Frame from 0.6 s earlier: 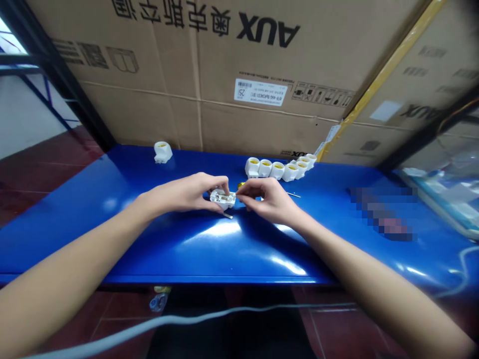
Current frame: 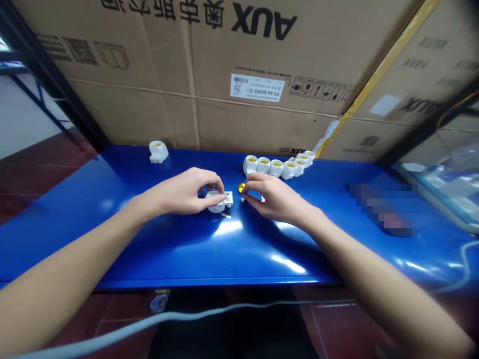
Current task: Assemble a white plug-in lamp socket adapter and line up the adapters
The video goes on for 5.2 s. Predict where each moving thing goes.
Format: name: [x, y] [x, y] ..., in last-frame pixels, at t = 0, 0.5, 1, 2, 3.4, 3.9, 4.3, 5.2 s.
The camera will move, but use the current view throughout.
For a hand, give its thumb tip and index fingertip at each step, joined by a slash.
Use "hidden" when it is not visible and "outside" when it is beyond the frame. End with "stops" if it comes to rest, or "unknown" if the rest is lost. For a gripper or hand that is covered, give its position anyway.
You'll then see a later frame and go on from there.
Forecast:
left hand: [227, 200]/[222, 198] [227, 197]/[224, 198] [229, 196]/[223, 198] [227, 189]/[220, 194] [222, 191]/[213, 195] [216, 201]/[213, 200] [215, 199]/[206, 203] unknown
right hand: [245, 196]/[241, 199] [228, 204]/[225, 197] [228, 205]/[228, 195] [229, 205]/[228, 201] [228, 204]/[226, 200] [228, 205]/[226, 202] [227, 205]/[225, 205] [240, 189]/[238, 189]

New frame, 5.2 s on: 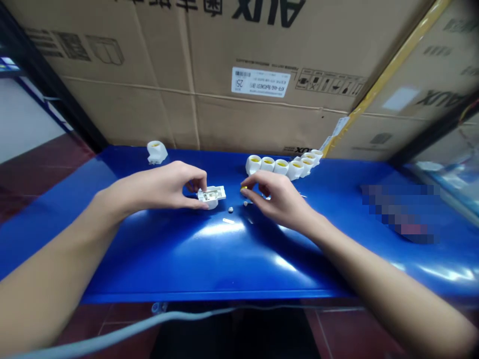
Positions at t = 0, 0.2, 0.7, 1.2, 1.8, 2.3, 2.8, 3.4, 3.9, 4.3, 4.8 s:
metal plug pin: [228, 220] [228, 220] [236, 212] [245, 202] [239, 182] [238, 183] [237, 184] [239, 192] [241, 200] [249, 189] [264, 158]
right hand: [242, 192]/[240, 192] [236, 210]/[234, 213] [237, 224]/[236, 228] [250, 200]/[235, 203] [246, 181]/[246, 178] [246, 190]/[246, 193] [241, 192]/[239, 190] [241, 193]/[237, 196] [233, 211]/[241, 203] [254, 192]/[256, 188] [268, 158]/[258, 154]

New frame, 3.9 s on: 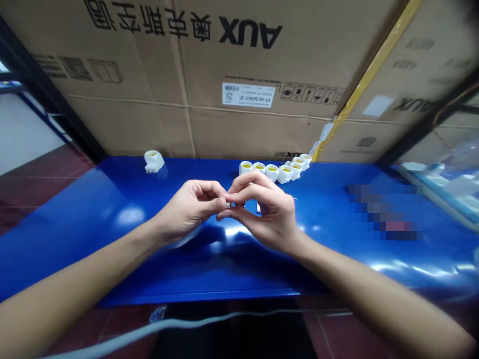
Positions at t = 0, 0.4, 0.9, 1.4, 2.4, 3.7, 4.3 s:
metal plug pin: [228, 204] [235, 194] [252, 165] [248, 169] [241, 179] stops
left hand: [235, 204]/[224, 208] [239, 199]/[231, 208] [242, 206]/[237, 209] [239, 184]/[232, 177] [234, 189]/[238, 190] [244, 188]/[236, 180] [243, 184]/[238, 178]
right hand: [219, 214]/[228, 207] [236, 198]/[240, 194] [253, 166]/[246, 162] [245, 174]/[240, 174] [241, 180]/[242, 185] [239, 186]/[243, 190] [243, 183]/[245, 182]

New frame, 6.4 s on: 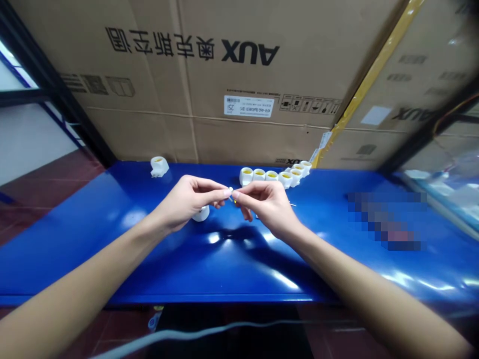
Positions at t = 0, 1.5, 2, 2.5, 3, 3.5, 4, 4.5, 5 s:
open white adapter housing: [201, 213] [201, 213] [201, 213] [201, 213] [201, 213] [204, 207] [208, 221] stops
metal plug pin: [232, 193] [233, 184] [233, 184] [233, 186] [236, 185] [225, 208] [223, 207] stops
small white plastic pin holder: [231, 190] [231, 182] [232, 184] [232, 185] [235, 186] [224, 208] [223, 207] [221, 209] [220, 210]
left hand: [235, 194]/[233, 196] [236, 183]/[235, 186] [238, 188]/[239, 188] [238, 188]/[239, 186] [216, 182]/[207, 186] [209, 215]/[210, 204] [221, 220]/[220, 210] [222, 218]/[214, 219] [221, 221]/[217, 219]
right hand: [229, 194]/[235, 203] [230, 188]/[237, 183] [233, 185]/[233, 182] [233, 187]/[231, 184] [236, 184]/[235, 181] [225, 206]/[222, 207] [224, 204]/[225, 207] [223, 206]/[222, 210] [222, 207]/[221, 211]

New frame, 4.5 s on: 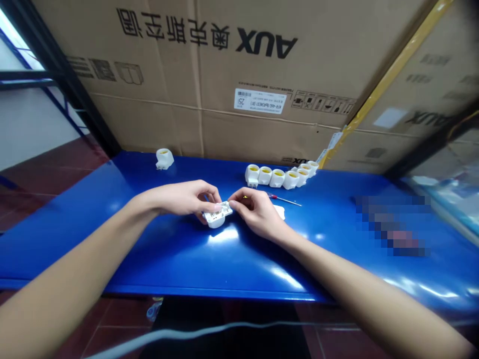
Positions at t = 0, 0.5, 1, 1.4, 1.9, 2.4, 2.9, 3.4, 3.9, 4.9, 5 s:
left hand: [229, 214]/[220, 214] [228, 217]/[222, 215] [225, 216]/[224, 214] [225, 216]/[223, 214] [224, 216]/[223, 215] [226, 215]/[232, 205] [223, 214]/[227, 215] [224, 214]/[226, 214] [232, 215]/[233, 211] stops
right hand: [230, 202]/[228, 206] [229, 202]/[227, 207] [229, 204]/[228, 209] [230, 205]/[227, 210] [236, 210]/[230, 214] [230, 209]/[231, 211] [227, 208]/[240, 206] [246, 211]/[239, 215] [241, 197]/[239, 197] [237, 206]/[238, 209] [237, 206]/[238, 209]

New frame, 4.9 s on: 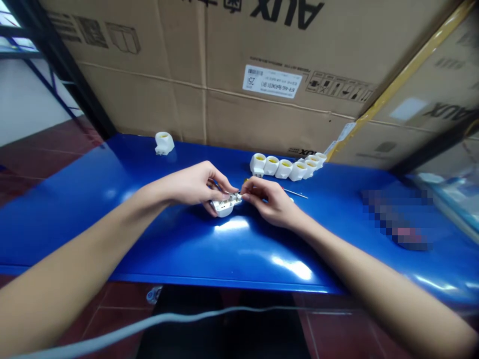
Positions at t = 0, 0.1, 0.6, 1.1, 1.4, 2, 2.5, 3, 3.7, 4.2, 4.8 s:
open white adapter housing: [225, 205] [226, 205] [226, 206] [225, 206] [226, 206] [224, 204] [221, 206] [232, 192] [239, 184] [233, 179] [231, 174]
white adapter cover plate: [293, 200] [293, 200] [293, 200] [293, 200] [293, 200] [293, 200] [293, 200] [293, 200] [293, 200] [293, 200] [274, 183]
left hand: [235, 206]/[239, 199] [235, 206]/[240, 199] [232, 206]/[237, 200] [236, 208]/[238, 201] [236, 209]/[237, 200] [239, 204]/[233, 201] [242, 209]/[236, 205] [252, 185]/[246, 179] [252, 170]/[241, 172] [242, 164]/[236, 168] [235, 159]/[238, 165]
right hand: [243, 196]/[245, 198] [244, 195]/[244, 199] [249, 196]/[242, 202] [256, 203]/[244, 205] [255, 202]/[245, 206] [244, 200]/[240, 204] [241, 203]/[239, 207] [261, 162]/[263, 181] [264, 157]/[256, 171] [276, 168]/[272, 174] [268, 193]/[262, 184]

